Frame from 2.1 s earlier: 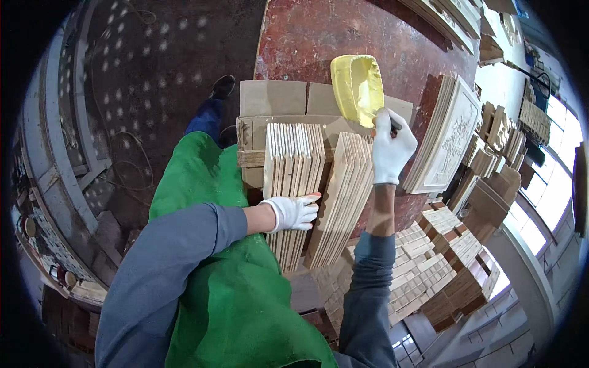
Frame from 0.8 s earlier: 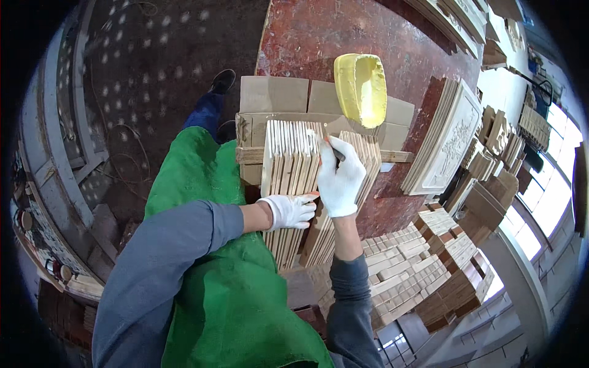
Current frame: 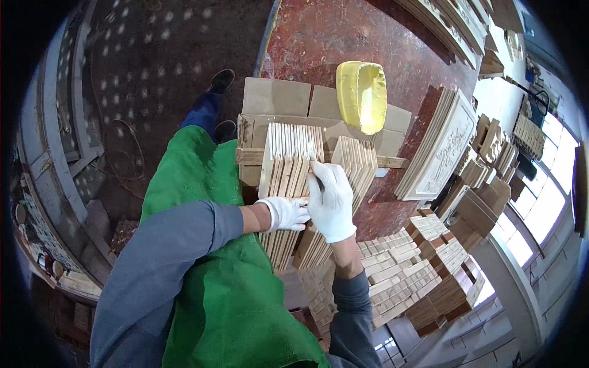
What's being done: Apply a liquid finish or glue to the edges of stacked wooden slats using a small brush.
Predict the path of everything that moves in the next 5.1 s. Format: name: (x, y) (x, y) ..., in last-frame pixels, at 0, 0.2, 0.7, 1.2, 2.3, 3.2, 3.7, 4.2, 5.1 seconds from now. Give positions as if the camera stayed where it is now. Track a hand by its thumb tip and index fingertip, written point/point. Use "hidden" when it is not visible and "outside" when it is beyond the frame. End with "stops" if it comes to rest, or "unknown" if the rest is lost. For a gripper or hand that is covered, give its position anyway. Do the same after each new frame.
small glue brush: (315, 164) (309, 147) (321, 155) (380, 130) (337, 156) (386, 129) (340, 159) (329, 149) (342, 143)
left hand: (300, 224)/(305, 219) (299, 224)/(304, 219) (288, 220)/(298, 220) (290, 218)/(293, 219) (288, 219)/(297, 221) (279, 218)/(292, 221) stops
right hand: (313, 173)/(311, 161) (311, 165)/(307, 153) (320, 157)/(320, 147) (384, 128)/(386, 120) (343, 161)/(346, 151) (402, 138)/(397, 132) (342, 159)/(343, 153) (325, 163)/(328, 153) (343, 143)/(341, 139)

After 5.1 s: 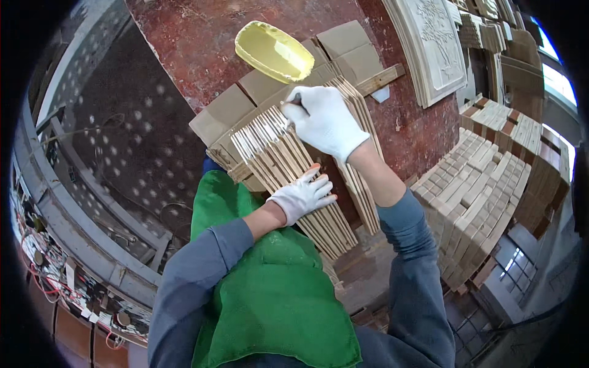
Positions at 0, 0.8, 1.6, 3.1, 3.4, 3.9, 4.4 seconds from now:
yellow plastic glue tub: (274, 52) (274, 52) (274, 52) (327, 108) (386, 209) (389, 210) (393, 214)
small glue brush: (294, 105) (290, 101) (287, 121) (392, 236) (404, 246) (402, 228) (407, 227)
left hand: (315, 200)/(330, 195) (316, 200)/(331, 195) (321, 208)/(334, 199) (302, 129)/(315, 69) (364, 210)/(388, 184) (369, 210)/(389, 189) (341, 243)/(348, 235)
right hand: (292, 104)/(291, 102) (287, 100)/(289, 104) (282, 128)/(278, 123) (395, 249)/(394, 241) (404, 248)/(406, 243) (404, 229)/(405, 224) (411, 221)/(408, 219)

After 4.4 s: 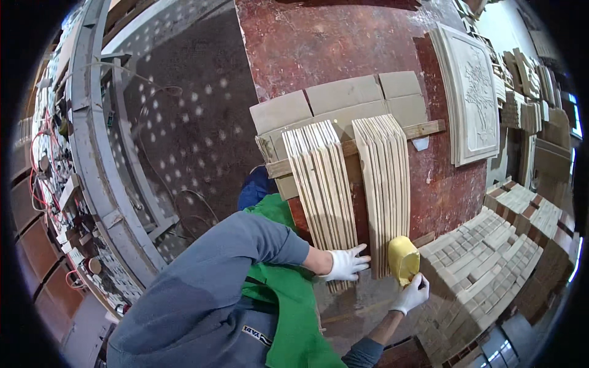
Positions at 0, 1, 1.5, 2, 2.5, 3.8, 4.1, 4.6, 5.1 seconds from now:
small glue brush: (413, 280) (412, 286) (359, 295) (355, 293) (353, 293) (353, 295) (354, 295) (343, 295) (343, 296)
left hand: (345, 277)/(353, 273) (313, 255)/(349, 254) (308, 250)/(351, 249) (311, 249)/(351, 248) stops
right hand: (419, 274)/(417, 273) (413, 292)/(411, 288) (366, 303)/(363, 298) (360, 299)/(356, 295) (357, 298)/(354, 293) (354, 299)/(354, 295) (355, 299)/(354, 295) (345, 300)/(343, 295) (344, 300)/(344, 296)

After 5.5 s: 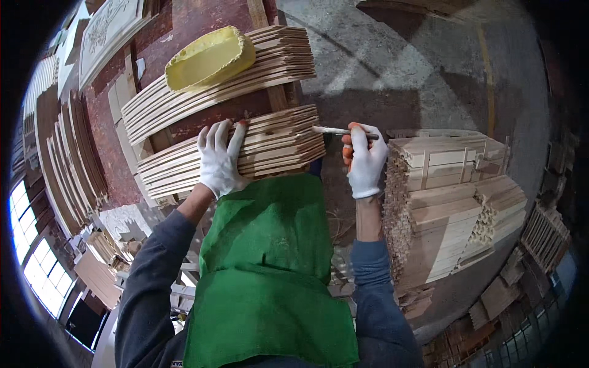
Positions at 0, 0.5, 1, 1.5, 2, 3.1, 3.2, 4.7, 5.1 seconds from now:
small glue brush: (344, 132) (334, 124) (334, 115) (329, 110) (339, 106) (288, 59) (299, 74) (340, 152) (335, 157)
right hand: (354, 128)/(350, 126) (344, 122)/(340, 121) (342, 112)/(338, 110) (345, 103)/(341, 104) (349, 101)/(345, 102) (317, 46)/(303, 51) (337, 58)/(318, 62) (339, 155)/(338, 148) (341, 154)/(339, 148)

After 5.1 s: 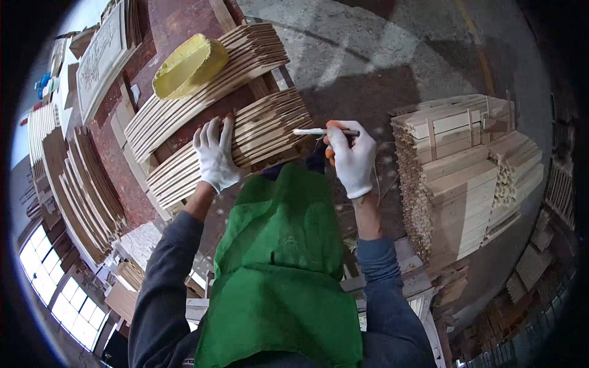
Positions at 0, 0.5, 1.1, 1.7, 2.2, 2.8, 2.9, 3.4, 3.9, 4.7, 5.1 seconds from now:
small glue brush: (325, 132) (334, 124) (305, 155) (319, 156) (326, 146) (339, 135) (331, 131) (308, 131) (301, 123) (319, 104) (303, 103)
right hand: (329, 127)/(327, 123) (336, 125)/(333, 123) (304, 160)/(309, 151) (317, 163)/(325, 155) (335, 140)/(333, 137) (342, 132)/(341, 129) (335, 132)/(334, 129) (306, 135)/(309, 128) (299, 132)/(298, 122) (315, 107)/(317, 103) (310, 102)/(311, 97)

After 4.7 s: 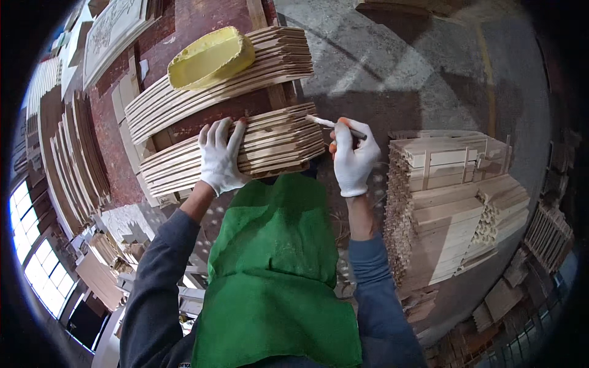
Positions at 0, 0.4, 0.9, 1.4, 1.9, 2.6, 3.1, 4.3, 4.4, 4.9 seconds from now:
small glue brush: (335, 126) (320, 122) (324, 109) (341, 104) (333, 105) (347, 121) (348, 139) (328, 131) (342, 128) (280, 69)
right hand: (331, 129)/(333, 124) (327, 123)/(329, 117) (332, 107)/(330, 103) (349, 100)/(345, 97) (344, 104)/(339, 101) (344, 119)/(340, 116) (354, 137)/(349, 136) (352, 124)/(346, 127) (354, 124)/(347, 127) (287, 82)/(288, 69)

